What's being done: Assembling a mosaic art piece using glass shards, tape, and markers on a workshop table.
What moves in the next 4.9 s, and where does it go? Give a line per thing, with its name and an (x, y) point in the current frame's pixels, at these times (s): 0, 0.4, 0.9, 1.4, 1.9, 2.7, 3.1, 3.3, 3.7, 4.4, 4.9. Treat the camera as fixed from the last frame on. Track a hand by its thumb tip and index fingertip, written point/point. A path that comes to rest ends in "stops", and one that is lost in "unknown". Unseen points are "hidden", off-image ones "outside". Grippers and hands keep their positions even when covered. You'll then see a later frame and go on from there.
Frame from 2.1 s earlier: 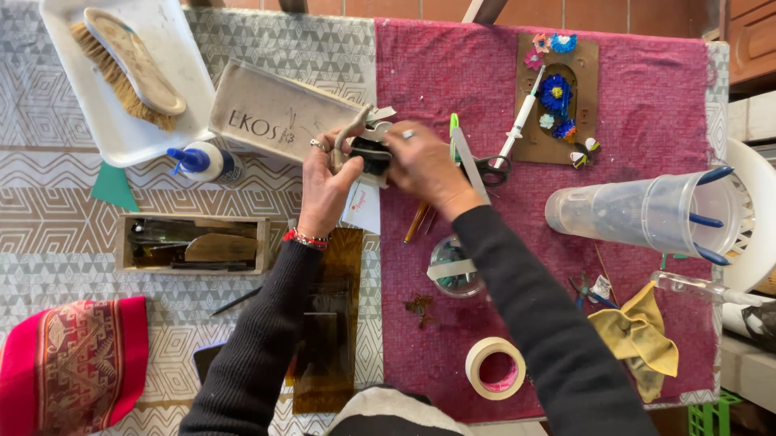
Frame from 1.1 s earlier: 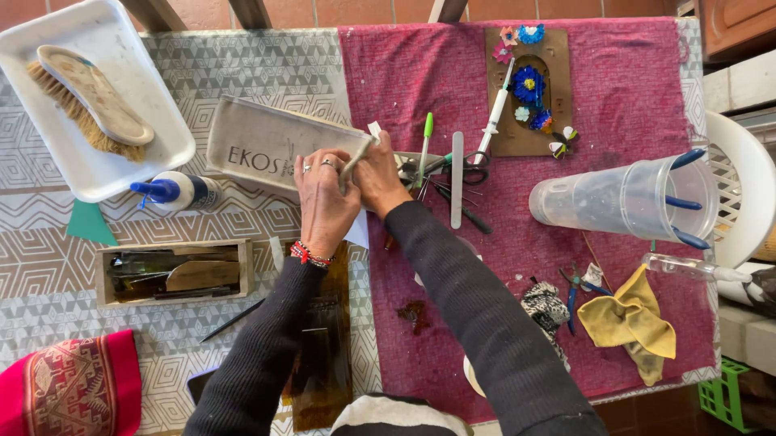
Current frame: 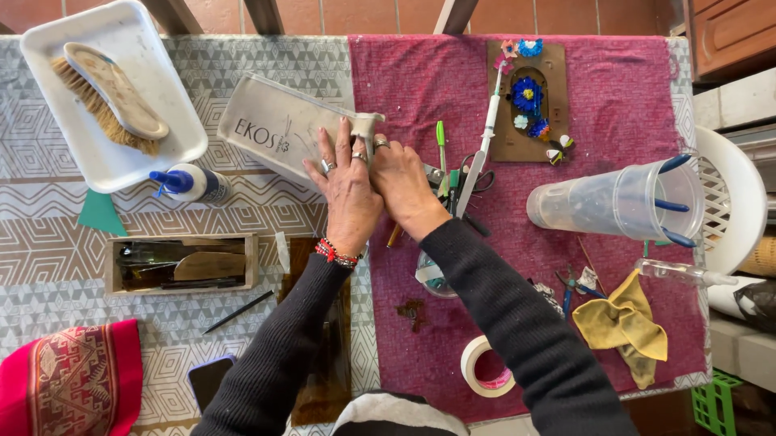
beige EKOS cloth bag: (295, 137) (310, 136) (294, 134) (266, 139) (253, 149) (268, 140) (312, 150) (311, 151) (315, 148) (296, 155) (285, 165)
blue-handled pliers: hidden hidden (422, 150) (468, 105) (424, 151) stops
grey-handled pliers: hidden hidden (400, 125) (449, 98) (415, 167) (454, 170) stops
left hand: (364, 185)/(364, 131) (366, 189)/(379, 128) (317, 168)/(337, 113) (238, 163)/(256, 98) (233, 163)/(256, 118) (261, 160)/(272, 117) (331, 207)/(364, 171) (330, 213)/(362, 176) (337, 199)/(363, 154) (258, 175)/(275, 112) (253, 189)/(277, 128)
right hand: (373, 165)/(368, 150) (382, 172)/(377, 138) (421, 166)/(434, 145) (454, 144)/(473, 127) (438, 183)/(450, 163) (447, 162)/(447, 149) (322, 187)/(318, 170) (321, 184)/(319, 166) (319, 182)/(317, 163) (328, 226)/(321, 214) (340, 263)/(327, 221)

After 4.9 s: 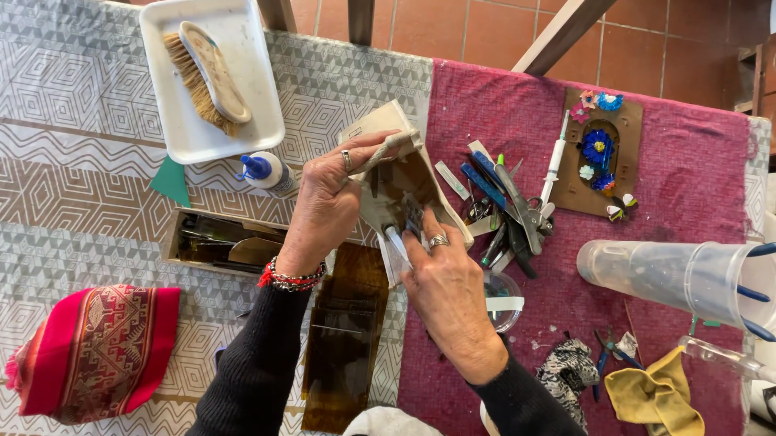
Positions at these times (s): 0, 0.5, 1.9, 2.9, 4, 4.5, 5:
beige EKOS cloth bag: (394, 176) (394, 179) (400, 168) (393, 148) (389, 164) (395, 172) (410, 182)
clear plastic syringe: (398, 245) (399, 244) (462, 202) hidden hidden hidden hidden
blue-handled pliers: (487, 182) (487, 182) (487, 182) (487, 182) (525, 180) (555, 210) (392, 193)
grey-handled pliers: (519, 208) (519, 208) (519, 208) (519, 208) (556, 210) (590, 245) (413, 251)
left hand: (355, 192)/(400, 142) (360, 176)/(393, 133) (384, 194)/(435, 155) (351, 144)/(387, 98) (388, 209)/(429, 177) (387, 205)/(427, 170) (378, 217)/(437, 181)
right hand: (411, 276)/(410, 233) (408, 274)/(409, 228) (462, 222)/(455, 197) (533, 247)/(557, 229) (538, 244)/(544, 234) (559, 274)/(562, 257) (417, 248)/(435, 212)

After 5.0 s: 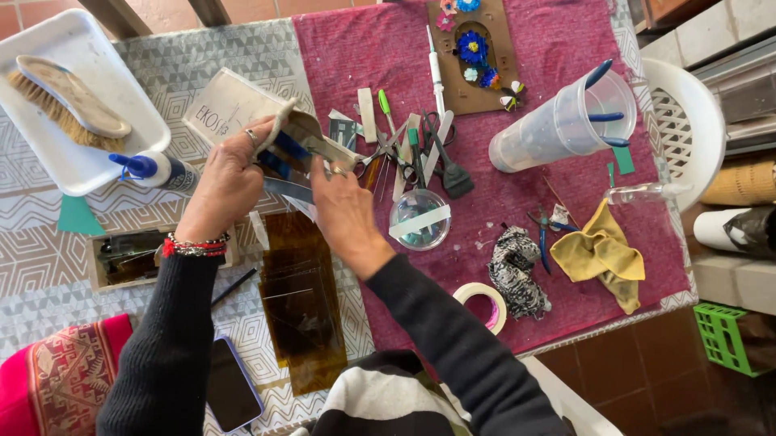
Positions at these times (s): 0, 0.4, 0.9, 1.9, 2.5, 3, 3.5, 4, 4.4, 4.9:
beige EKOS cloth bag: (261, 125) (247, 116) (241, 124) (215, 123) (238, 129) (235, 121) (232, 113) (244, 127) (227, 123) (210, 125)
grey-handled pliers: (291, 189) (250, 212) (228, 196) (146, 137) (146, 137) (146, 137) (146, 137) (146, 137) hidden hidden
black-handled scissors: (378, 157) (378, 157) (378, 157) hidden (418, 149) (381, 191) (297, 176) (305, 147) (241, 85) hidden
dark plastic card: (343, 131) (343, 131) (343, 131) (342, 136) (408, 91) (376, 113) (262, 105) (367, 17) (319, 34) hidden
pale rectangular sharpening stone: (366, 115) (366, 115) (366, 115) (360, 120) (393, 90) (330, 116) hidden hidden hidden hidden
left hand: (247, 169)/(287, 116) (231, 150)/(244, 93) (243, 153)/(261, 105) (187, 144)/(184, 98) (230, 146)/(239, 106) (248, 156)/(252, 99) (228, 154)/(212, 76) (230, 162)/(214, 87) (229, 168)/(209, 94) (194, 166)/(174, 87)
right hand: (321, 195)/(322, 155) (282, 181)/(264, 156) (415, 195)/(396, 168) (341, 157)/(369, 126) (403, 89)/(407, 105) (392, 97)/(372, 123) (262, 97)/(263, 114) (351, 26)/(306, 23) (295, 26)/(280, 8) (220, 105)/(232, 84)

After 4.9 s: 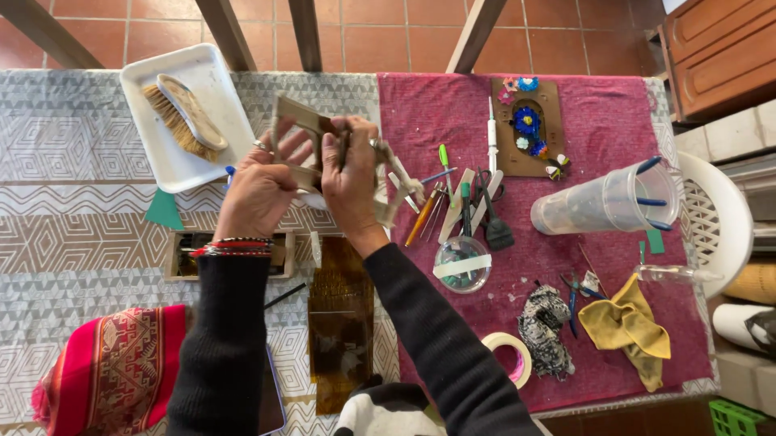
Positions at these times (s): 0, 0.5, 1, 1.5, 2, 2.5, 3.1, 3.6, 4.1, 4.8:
beige EKOS cloth bag: (313, 148) (311, 162) (292, 174) (298, 186) (328, 195) (342, 172) (332, 178) (335, 177) (353, 184) (325, 184)
lime green capped pen: (445, 166) (445, 166) (445, 166) (447, 138) (449, 162) (395, 194) (345, 224) stops
grey nail file: (486, 200) (486, 200) (486, 200) (486, 200) (486, 200) (486, 200) (486, 200) (508, 183) (557, 153) (367, 117)
beige nail file: (456, 205) (456, 205) (456, 205) (456, 205) (456, 205) (456, 205) (456, 205) (499, 184) (525, 162) (353, 130)
teal-capped marker: (466, 201) (466, 201) (466, 201) (466, 201) (466, 201) (466, 201) (466, 201) (490, 185) (558, 168) (367, 143)
small black spatula: (496, 226) (496, 226) (496, 226) (496, 226) (496, 226) (496, 226) hidden hidden (579, 144) (388, 118)
thin blue pencil: (436, 177) (436, 177) (436, 177) (451, 138) (580, 139) hidden hidden hidden hidden hidden
left hand: (294, 179)/(292, 115) (261, 187)/(272, 122) (253, 204)/(252, 136) (264, 214)/(256, 146) (298, 218)/(298, 150) (303, 208)/(306, 145) (303, 203)/(298, 141) (304, 200)/(300, 143) (318, 205)/(328, 150) (308, 200)/(313, 141)
right hand: (333, 133)/(345, 119) (428, 163)/(428, 147) (442, 177)/(443, 173) (452, 159)/(458, 141) (433, 165)/(424, 158) (327, 198)/(331, 164) (464, 194)/(522, 195) (476, 197)/(501, 195) (511, 158)/(508, 159) (324, 153)/(332, 140)

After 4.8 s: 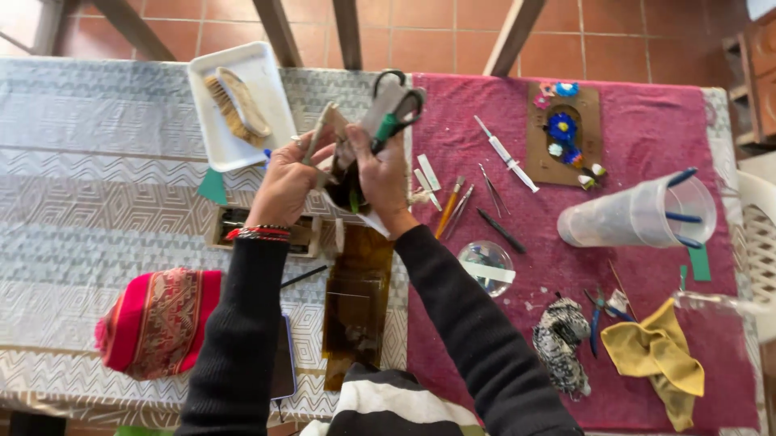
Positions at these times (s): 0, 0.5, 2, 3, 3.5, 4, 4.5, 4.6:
beige EKOS cloth bag: (342, 167) (346, 164) (352, 174) (347, 166) (363, 196) (356, 198) (363, 200) (364, 197)
teal-capped marker: (384, 132) (336, 179) hidden hidden hidden hidden hidden hidden
left hand: (325, 181)/(335, 127) (314, 170)/(318, 123) (315, 151)/(319, 132) (323, 148)/(331, 138) (329, 172)/(336, 159) (321, 168)/(327, 158) (350, 185)/(357, 174) (353, 187)/(360, 177)
right hand: (342, 137)/(352, 127) (358, 162)/(361, 139) (368, 148)/(361, 139) (361, 186)/(344, 189) (406, 191)/(387, 190) (402, 190)/(386, 187) (377, 221)/(362, 211) (363, 224)/(351, 214)

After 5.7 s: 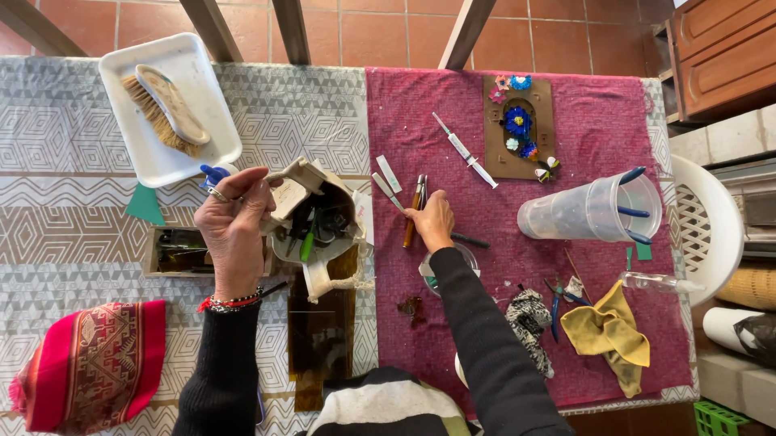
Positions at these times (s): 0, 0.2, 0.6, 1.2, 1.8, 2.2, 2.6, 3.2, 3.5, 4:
beige EKOS cloth bag: (312, 218) (313, 217) (313, 219) (323, 216) (328, 222) (305, 231) (258, 217) (250, 225) (251, 223) (282, 155)
long white syringe: (464, 151) (464, 151) (464, 151) (464, 151) (455, 169) (366, 262) hidden hidden hidden hidden
orange-handled glass cutter: (413, 213) (422, 203) (395, 176) (436, 151) (467, 183) (394, 264) (363, 252) (323, 236) hidden hidden
left hand: (263, 183)/(263, 170) (264, 182)/(264, 170) (265, 186)/(265, 173) (273, 183)/(274, 171) (286, 187)/(287, 174) (290, 195)/(292, 181) (317, 206)/(318, 193) (280, 192)/(281, 179) (310, 205)/(314, 193) (243, 79)/(244, 89)
right hand: (404, 211)/(435, 200) (412, 211)/(432, 203) (394, 183)/(406, 181) (433, 167)/(444, 160) (457, 190)/(463, 196) (407, 265)/(404, 282) (340, 227)/(343, 228) (376, 225)/(384, 217) (356, 205)/(363, 193) (479, 305)/(487, 283)

